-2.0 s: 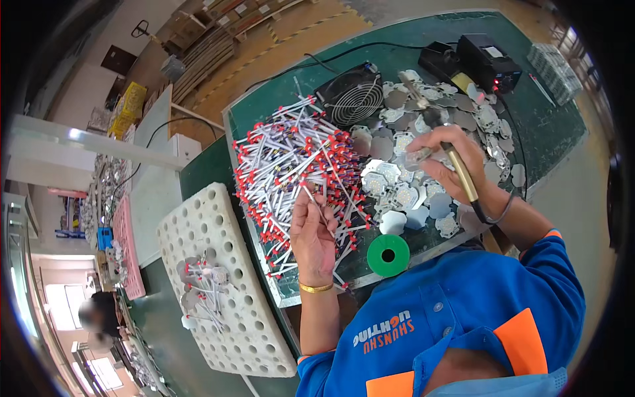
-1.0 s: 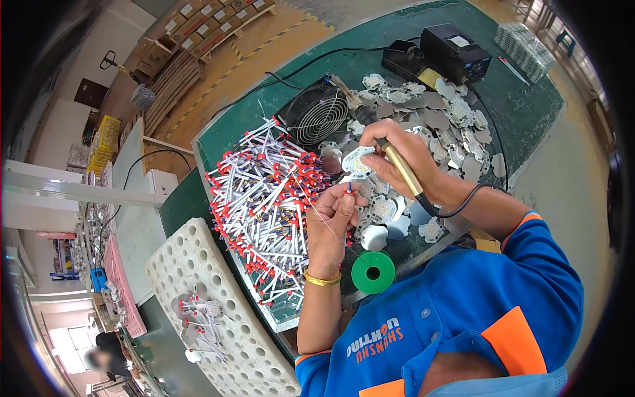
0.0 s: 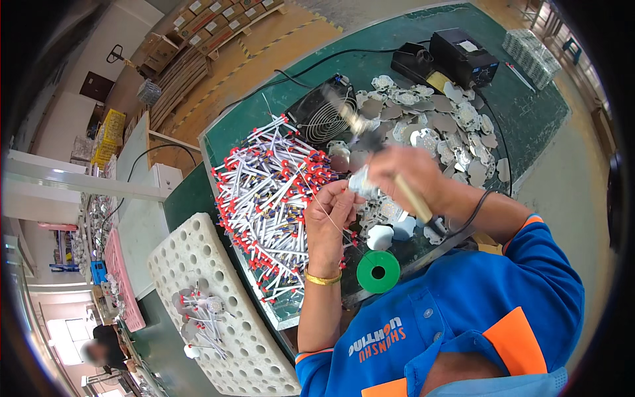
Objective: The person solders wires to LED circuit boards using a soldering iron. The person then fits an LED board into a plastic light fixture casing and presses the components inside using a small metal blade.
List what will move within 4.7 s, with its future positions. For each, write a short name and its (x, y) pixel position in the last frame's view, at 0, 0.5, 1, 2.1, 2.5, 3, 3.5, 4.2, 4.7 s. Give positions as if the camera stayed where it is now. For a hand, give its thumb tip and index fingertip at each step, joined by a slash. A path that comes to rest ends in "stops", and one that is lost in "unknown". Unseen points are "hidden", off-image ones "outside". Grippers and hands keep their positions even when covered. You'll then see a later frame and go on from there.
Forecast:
gold-handled soldering iron: (383, 161) (377, 142) (373, 137) (360, 154) (358, 153) (388, 117) (401, 116) (371, 105) (357, 102)
white octagonal LED board: (363, 182) (359, 159) (359, 163) (355, 175) (355, 175) (306, 146) (281, 122) (273, 96) (273, 92)
white sleeved wire with red ends: (355, 194) (352, 192) (353, 197) hidden hidden (303, 190) (287, 189) (277, 147) (278, 143)
thin silver solder wire: (321, 205) (322, 201) (322, 196) (320, 197) (321, 198) (314, 180) (302, 172) (300, 158) (304, 157)
left hand: (346, 190)/(351, 183) (351, 189)/(350, 182) (360, 198)/(354, 185) (349, 191)/(351, 189) (349, 191)/(348, 195) (301, 165)/(308, 169) (277, 138)/(283, 140) (274, 113)/(278, 114) (274, 108)/(277, 111)
right hand: (373, 180)/(372, 170) (362, 159)/(365, 143) (365, 156)/(365, 142) (358, 172)/(354, 163) (357, 170)/(355, 163) (370, 132)/(371, 121) (384, 131)/(383, 122) (377, 120)/(348, 99) (341, 111)/(329, 101)

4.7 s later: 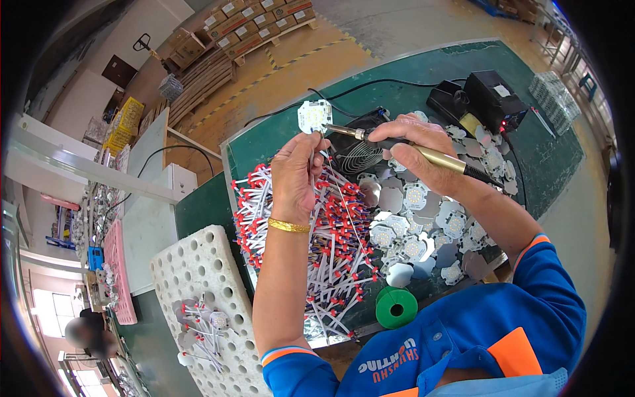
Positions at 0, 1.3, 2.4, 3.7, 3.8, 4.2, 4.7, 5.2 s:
gold-handled soldering iron: (407, 146) (394, 158) (401, 141) (391, 135) (391, 132) (404, 143) (395, 152) (391, 156)
white octagonal LED board: (315, 116) (313, 115) (348, 143) (362, 152) (359, 150) (335, 135) stops
white sleeved wire with red ends: (314, 171) (311, 164) hidden hidden hidden (300, 171) stops
left hand: (314, 134)/(317, 137) (313, 133)/(314, 134) (339, 160)/(340, 161) (342, 158)/(346, 157) (338, 156)/(342, 155) (317, 140)/(321, 138) stops
right hand: (392, 154)/(377, 139) (387, 166)/(376, 159) (387, 153)/(385, 137) (372, 148)/(379, 137) (371, 147)/(378, 135) (387, 155)/(380, 135) (383, 163)/(373, 153) (384, 164)/(373, 159)

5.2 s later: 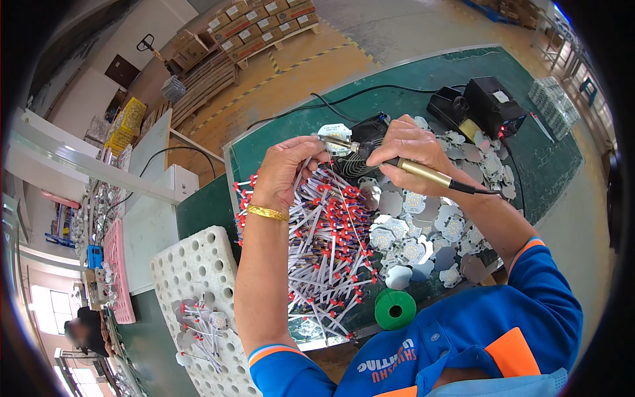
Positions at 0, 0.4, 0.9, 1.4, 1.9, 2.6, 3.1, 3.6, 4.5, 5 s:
gold-handled soldering iron: (392, 160) (394, 142) (404, 156) (403, 157) (400, 157) (403, 156) (400, 156) (393, 151) (428, 165) (404, 204)
white octagonal LED board: (335, 139) (344, 142) (350, 147) (341, 138) (338, 139) (341, 138) (340, 140) (364, 152) (397, 181) (337, 195)
white sleeved wire with red ends: (301, 173) (310, 174) (318, 178) (310, 170) (309, 172) (311, 171) (312, 173) (330, 185) (327, 205) (326, 218)
thin silver solder wire: (335, 191) (343, 194) (340, 196) (337, 194) (337, 194) (339, 194) (339, 195) (346, 193) (363, 201) (311, 235)
left hand: (317, 141)/(321, 141) (325, 145)/(331, 147) (332, 149)/(338, 150) (324, 141)/(330, 142) (321, 142)/(327, 143) (322, 142)/(327, 142) (322, 144)/(328, 144) (342, 156)/(350, 154) (379, 180)/(383, 184) (289, 190)/(309, 187)
right hand: (385, 168)/(375, 163) (383, 153)/(379, 143) (387, 161)/(381, 148) (393, 167)/(379, 153) (389, 165)/(377, 154) (391, 163)/(379, 153) (391, 162)/(378, 153) (379, 158)/(379, 142) (407, 179)/(410, 161) (398, 215)/(400, 205)

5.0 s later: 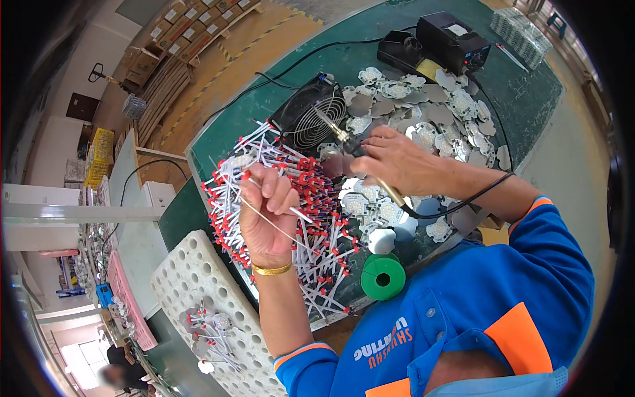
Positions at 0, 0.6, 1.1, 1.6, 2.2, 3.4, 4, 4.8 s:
gold-handled soldering iron: (368, 164) (363, 177) (377, 145) (379, 135) (379, 134) (377, 136) (360, 136) (340, 152)
white octagonal LED board: (282, 175) (216, 213) (206, 208) (197, 203) hidden (288, 179) (299, 166) (297, 160)
white octagonal LED board: hidden hidden (355, 157) (346, 162) (356, 158) (356, 157) (351, 160) (340, 173)
white sleeved wire with red ends: (280, 200) (265, 223) (256, 215) (248, 208) (307, 196) (306, 195) (322, 189) (313, 186)
white sleeved wire with red ends: hidden hidden (292, 179) (239, 211) (323, 198) (333, 210) hidden hidden
thin silver solder wire: (269, 221) (255, 233) (304, 186) (306, 195) (310, 207) (307, 216) (309, 198) (300, 196)
left hand: (236, 182)/(254, 173) (222, 206)/(229, 194) (309, 185)/(301, 170) (207, 189)/(218, 182) (341, 182)/(345, 177) (327, 181)/(329, 172) (352, 185)/(343, 171) (346, 185)/(343, 184)
right hand: (365, 177)/(363, 166) (367, 181)/(362, 179) (366, 161)/(363, 151) (360, 155)/(363, 137) (363, 148)/(364, 132) (359, 150)/(361, 133) (354, 156)/(351, 141) (342, 174)/(327, 159)

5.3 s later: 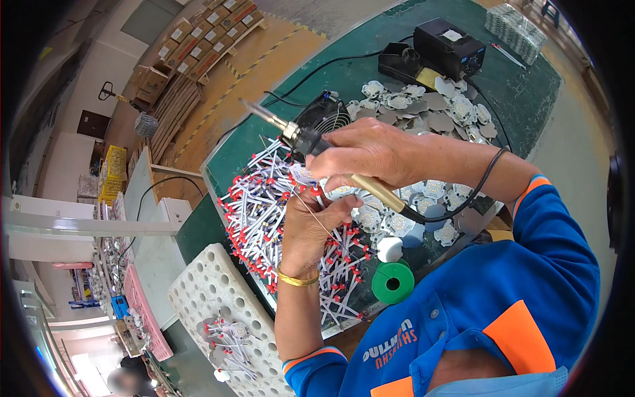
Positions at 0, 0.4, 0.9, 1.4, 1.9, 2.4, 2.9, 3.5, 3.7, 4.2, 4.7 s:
gold-handled soldering iron: (335, 164) (368, 134) (361, 144) (348, 152) (340, 145) (335, 142) (339, 150) (346, 138) stops
white octagonal LED board: (302, 175) (234, 163) (232, 152) (227, 150) (227, 151) (225, 150) (228, 148) (230, 150) (232, 150) stops
white octagonal LED board: (338, 188) (262, 152) (258, 142) (253, 140) (254, 141) (252, 139) (254, 136) (256, 139) stops
white sleeved wire with red ends: hidden (273, 196) (266, 188) (263, 184) (264, 187) (262, 185) (264, 183) (266, 184) stops
thin silver solder wire: (312, 211) (296, 201) (295, 188) (293, 189) (297, 192) (295, 190) (297, 190) (299, 191) stops
left hand: (350, 201)/(348, 190) (274, 166)/(275, 158) (267, 155)/(269, 149) stops
right hand: (335, 188)/(320, 174) (347, 161)/(351, 140) (364, 193)/(347, 151) (357, 196)/(328, 153) (331, 169)/(316, 151) (325, 161)/(313, 150) (326, 160)/(317, 158) (333, 152)/(323, 149) (331, 155)/(321, 151) (331, 155)/(320, 154) (336, 154)/(324, 151)

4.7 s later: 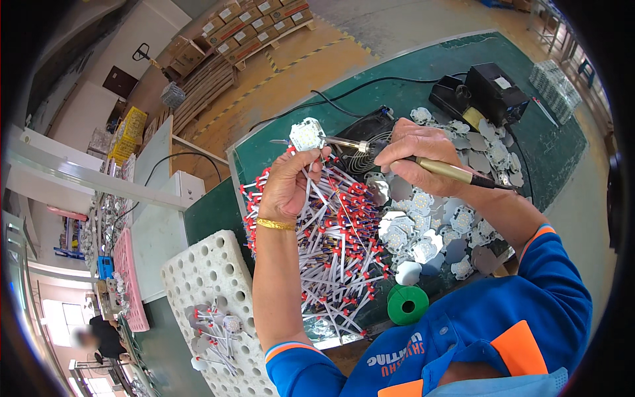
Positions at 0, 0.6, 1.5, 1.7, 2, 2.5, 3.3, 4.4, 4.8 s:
gold-handled soldering iron: (408, 157) (408, 133) (388, 118) (393, 117) (390, 126) (390, 139) (400, 159) (392, 215) (406, 255)
white octagonal LED board: (281, 142) (284, 136) (309, 141) (303, 148) (286, 170) (287, 175) (294, 184) (252, 205) (270, 178)
white octagonal LED board: (308, 135) (318, 136) (364, 130) (363, 131) (360, 143) (359, 152) (365, 167) (314, 169) (325, 165)
white sleeved wire with red ends: (309, 182) (307, 184) (344, 151) (345, 151) (343, 162) hidden hidden hidden hidden
thin silver solder wire: (340, 198) (345, 197) (366, 202) (370, 202) (368, 209) (371, 215) (376, 229) (377, 240) (366, 216)
left hand: (314, 151)/(318, 146) (321, 153)/(323, 148) (341, 152)/(344, 145) (339, 155)/(340, 145) (337, 165)/(336, 157) (341, 170)/(343, 169) (350, 185)/(351, 187) (297, 187)/(297, 184) (311, 180)/(309, 179)
right hand: (394, 169)/(384, 163) (381, 152)/(382, 131) (370, 128)/(376, 114) (371, 130)/(379, 115) (367, 139)/(375, 124) (368, 149)/(377, 137) (375, 166)/(385, 157) (375, 223)/(381, 210) (389, 268)/(390, 264)

